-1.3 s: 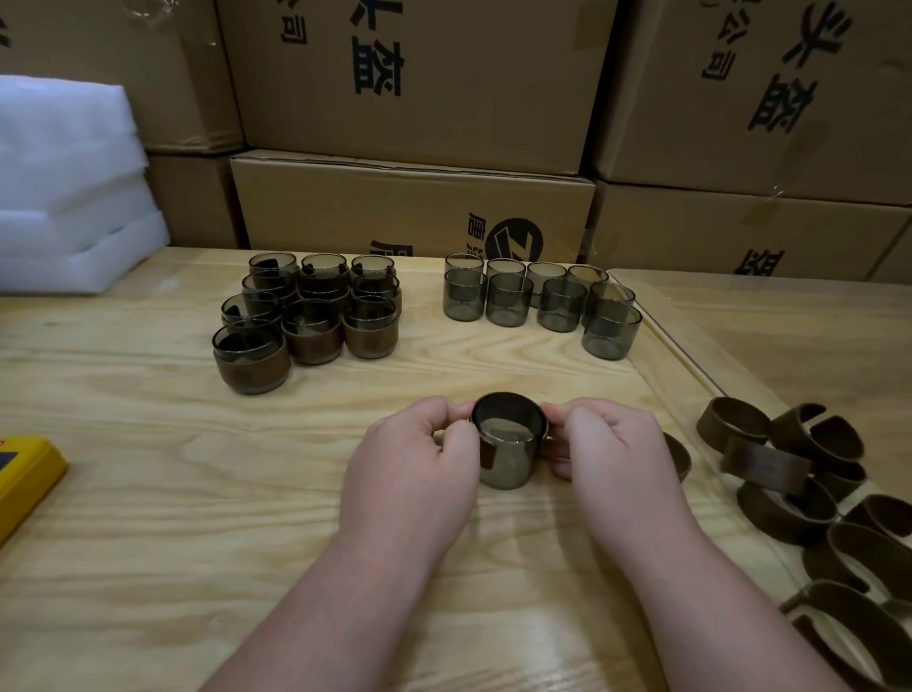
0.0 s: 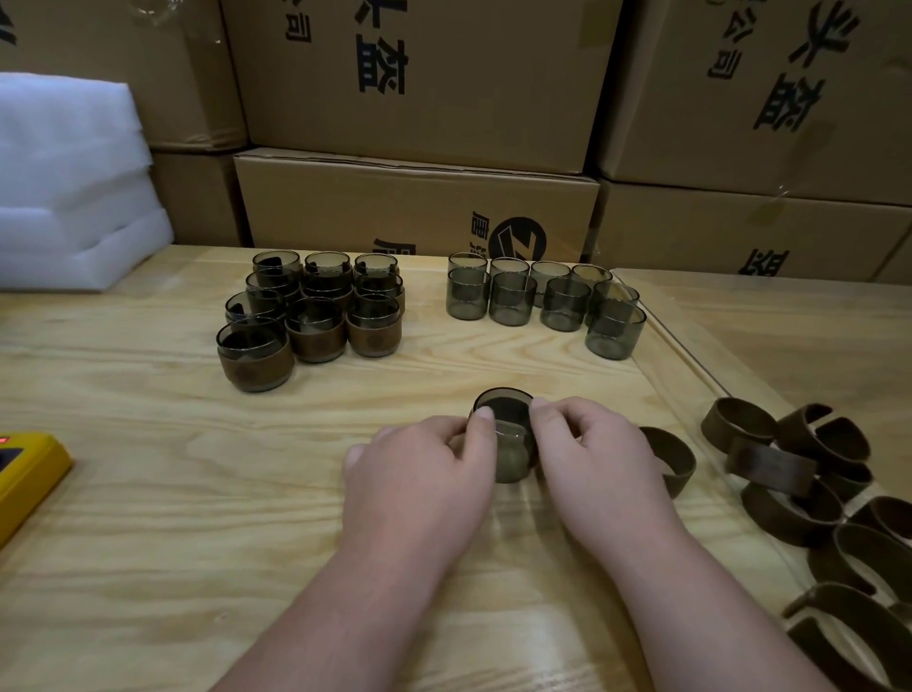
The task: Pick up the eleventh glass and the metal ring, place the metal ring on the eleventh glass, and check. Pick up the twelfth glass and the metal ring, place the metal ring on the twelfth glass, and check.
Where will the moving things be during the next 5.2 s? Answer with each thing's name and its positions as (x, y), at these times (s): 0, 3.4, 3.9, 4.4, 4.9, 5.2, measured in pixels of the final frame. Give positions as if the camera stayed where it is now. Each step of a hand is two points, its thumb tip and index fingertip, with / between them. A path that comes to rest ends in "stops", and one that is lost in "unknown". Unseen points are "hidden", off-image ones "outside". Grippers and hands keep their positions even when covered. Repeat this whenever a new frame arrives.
smoky gray glass cup: (506, 434) (316, 360) stops
brown open metal ring: (506, 435) (316, 374) stops
smoky gray glass cup: (614, 330) (614, 330) (614, 330) (613, 325) (528, 367) (500, 415)
left hand: (479, 405)/(482, 439) (444, 387)/(468, 429) (442, 388)/(470, 432) (442, 389)/(469, 432) (445, 394)/(462, 394) (475, 440)/(473, 358)
right hand: (536, 398)/(528, 439) (428, 361)/(423, 341) (560, 347)/(568, 327) (557, 352)/(566, 338) (512, 387)/(510, 358) (523, 405)/(512, 391)

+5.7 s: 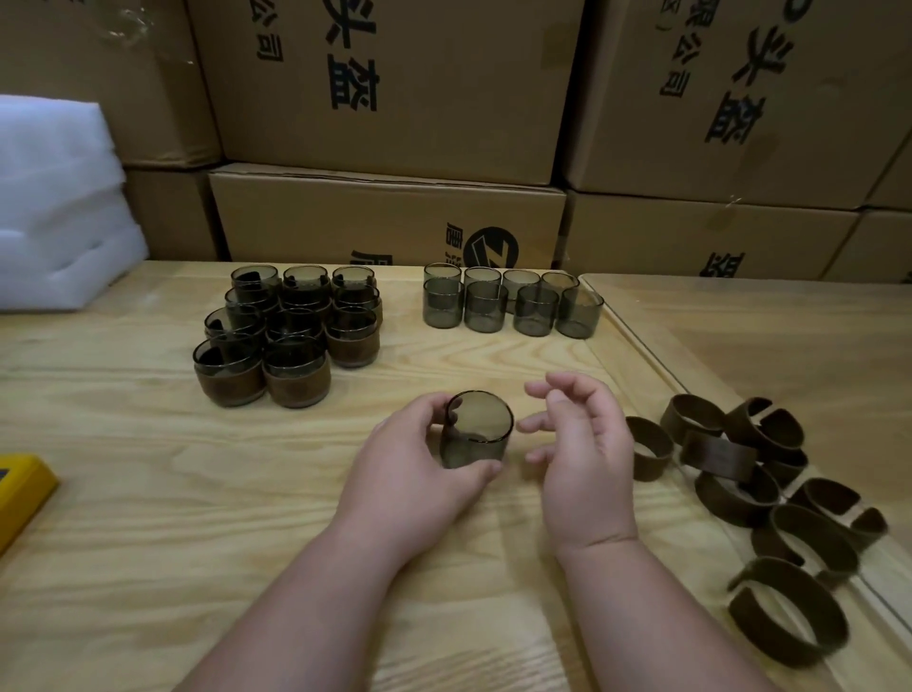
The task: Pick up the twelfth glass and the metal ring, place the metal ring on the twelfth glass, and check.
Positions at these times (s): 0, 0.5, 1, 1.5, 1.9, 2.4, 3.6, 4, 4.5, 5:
smoky gray glass cup: (476, 431) (446, 402) (465, 408) (467, 418) (454, 400) (441, 393) (470, 420) (475, 415) (456, 400) (473, 408)
left hand: (504, 465)/(465, 396) (479, 441)/(456, 361) (460, 452)/(472, 369) (472, 466)/(478, 379) (480, 442)/(460, 366) (470, 430)/(446, 359) (487, 466)/(491, 375) (474, 451)/(487, 374) (479, 433)/(463, 362) (495, 453)/(471, 372)
right hand: (555, 396)/(543, 376) (467, 424)/(449, 376) (438, 428)/(467, 383) (491, 376)/(480, 399) (493, 386)/(470, 392) (448, 416)/(459, 382) (486, 370)/(496, 408) (446, 411)/(469, 380) (457, 421)/(462, 373) (528, 366)/(512, 390)

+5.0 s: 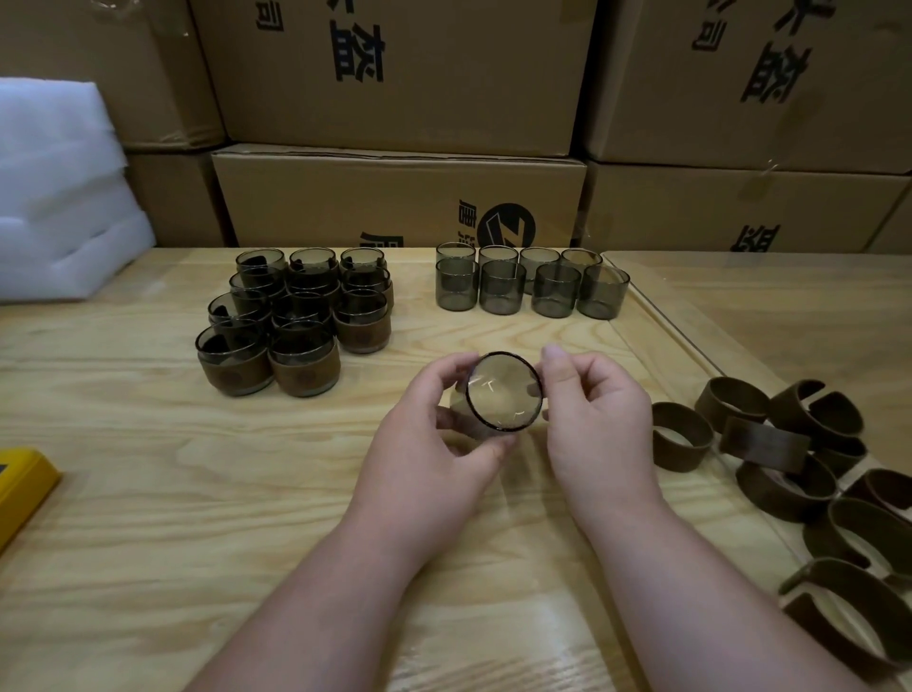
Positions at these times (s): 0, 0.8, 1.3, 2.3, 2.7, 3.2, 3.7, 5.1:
smoky gray glass cup: (499, 395) (521, 449) (501, 408) (466, 377) (472, 382) (463, 378) (481, 384) (471, 381)
left hand: (520, 443)/(492, 356) (531, 488)/(562, 381) (526, 455)/(519, 362) (521, 430)/(453, 318) (514, 428)/(489, 359) (494, 417)/(463, 335) (477, 429)/(479, 338) (500, 426)/(463, 333)
right hand: (554, 348)/(537, 375) (566, 350)/(546, 413) (544, 357)/(507, 353) (450, 412)/(488, 340) (475, 397)/(478, 360) (472, 402)/(469, 357) (445, 416)/(471, 356) (497, 410)/(481, 350)

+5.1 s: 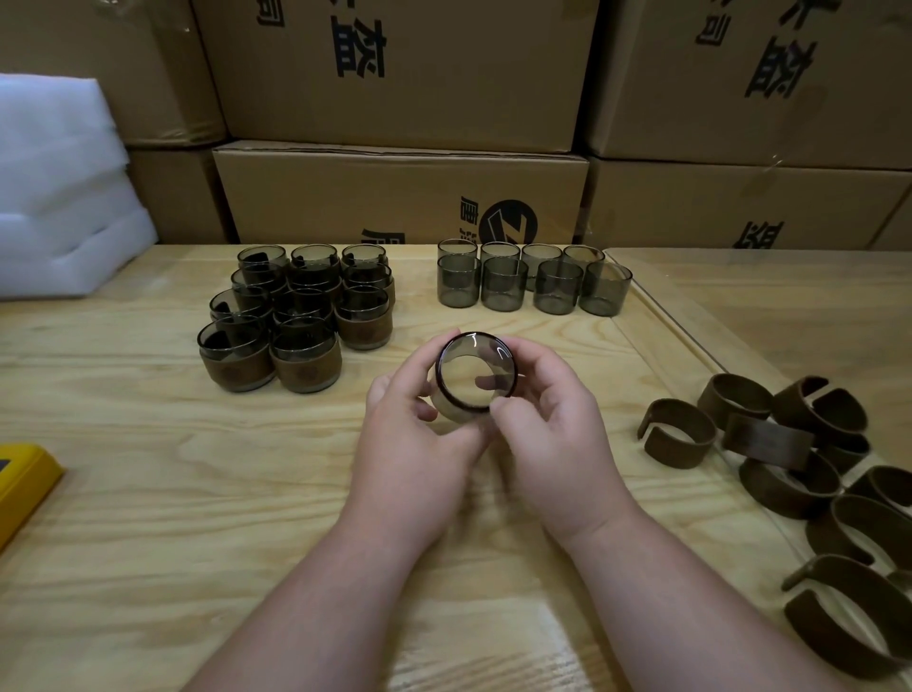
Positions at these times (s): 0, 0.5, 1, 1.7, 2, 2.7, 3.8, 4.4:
smoky gray glass cup: (473, 377) (478, 376) (495, 404) (498, 427) (500, 405) (503, 430) stops
left hand: (502, 422)/(465, 328) (525, 423)/(479, 331) (505, 449)/(514, 352) (503, 463)/(543, 373) (525, 456)/(512, 366) (546, 463)/(510, 377) (550, 481)/(532, 374) (550, 477)/(525, 370)
right hand: (499, 406)/(483, 346) (516, 390)/(488, 348) (522, 360)/(518, 378) (525, 343)/(523, 395) (568, 351)/(534, 365) (559, 356)/(543, 360) (533, 358)/(554, 306) (543, 361)/(541, 346)

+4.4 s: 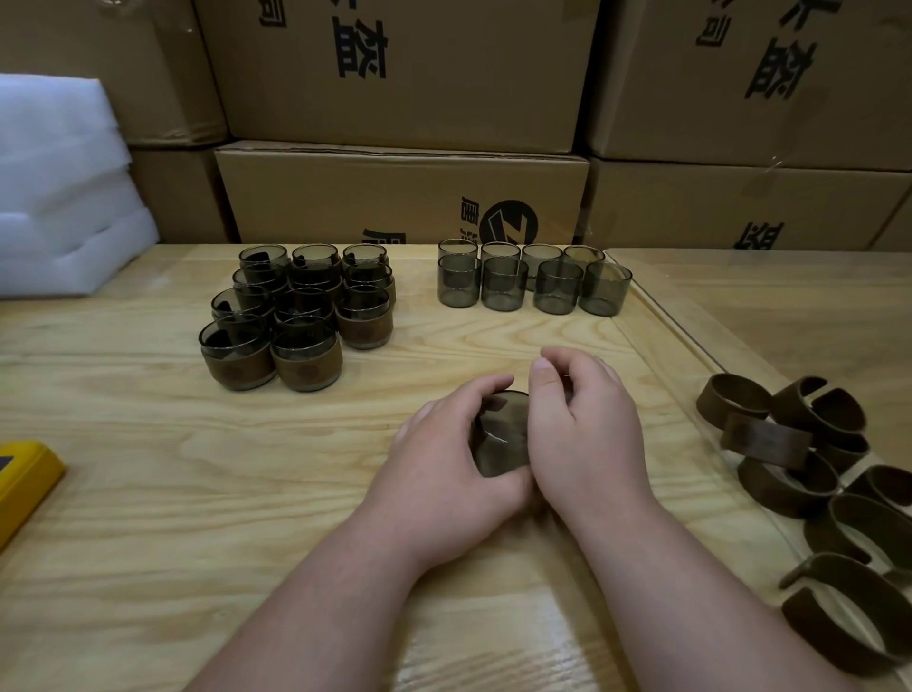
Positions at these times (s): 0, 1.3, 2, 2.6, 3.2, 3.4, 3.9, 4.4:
brown open metal ring: hidden (476, 366) (491, 356) (483, 355) (500, 380) (508, 387) stops
left hand: (549, 475)/(524, 369) (494, 424)/(471, 334) (492, 398)/(472, 320) (466, 373)/(453, 344) (520, 411)/(465, 330) (531, 426)/(489, 346) (531, 424)/(491, 353) (516, 418)/(493, 344)
right hand: (542, 360)/(540, 346) (502, 410)/(485, 415) (499, 379)/(506, 313) (485, 394)/(500, 314) (501, 422)/(516, 348) (518, 438)/(523, 357) (525, 432)/(523, 355) (522, 434)/(526, 367)

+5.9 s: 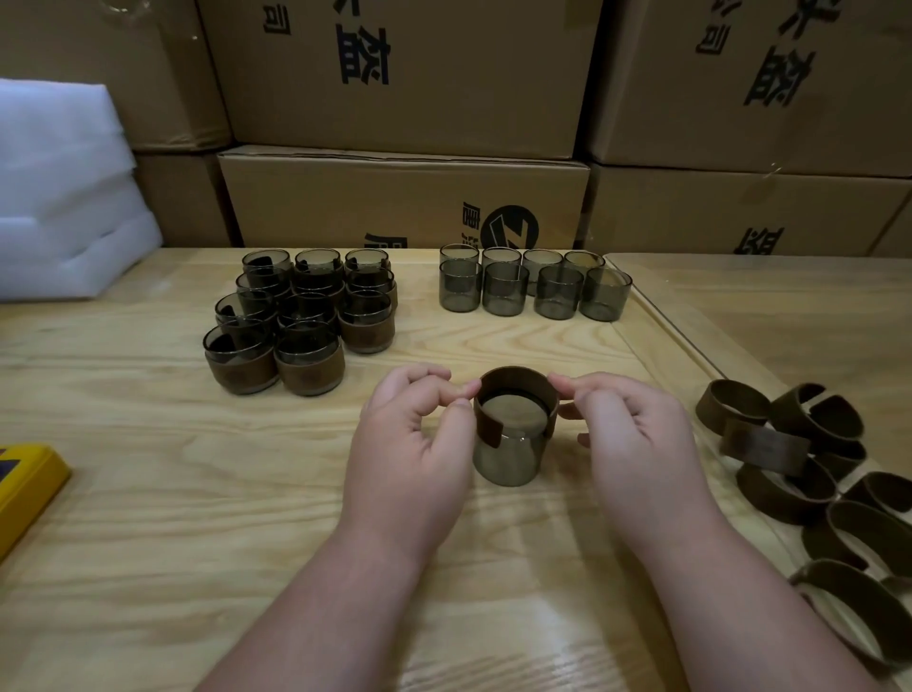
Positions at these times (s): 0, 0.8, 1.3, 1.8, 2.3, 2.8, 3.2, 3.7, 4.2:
smoky gray glass cup: (510, 439) (505, 430) (504, 430) (499, 429) (496, 406) (491, 400) stops
brown open metal ring: (514, 405) (507, 420) (506, 427) (500, 428) (497, 406) (491, 383) (490, 385) (491, 383) (492, 411)
left hand: (462, 402)/(490, 406) (465, 399)/(474, 429) (465, 404)/(478, 432) (454, 404)/(472, 425) (487, 399)/(481, 378) (489, 428)/(455, 360) (487, 430)/(453, 364) (488, 430)/(455, 364) (482, 443)/(468, 351)
right hand: (587, 388)/(541, 388) (567, 398)/(536, 419) (561, 404)/(552, 417) (557, 410)/(530, 419) (507, 402)/(510, 381) (508, 425)/(512, 361) (509, 430)/(513, 366) (506, 428)/(512, 368) (491, 426)/(510, 359)

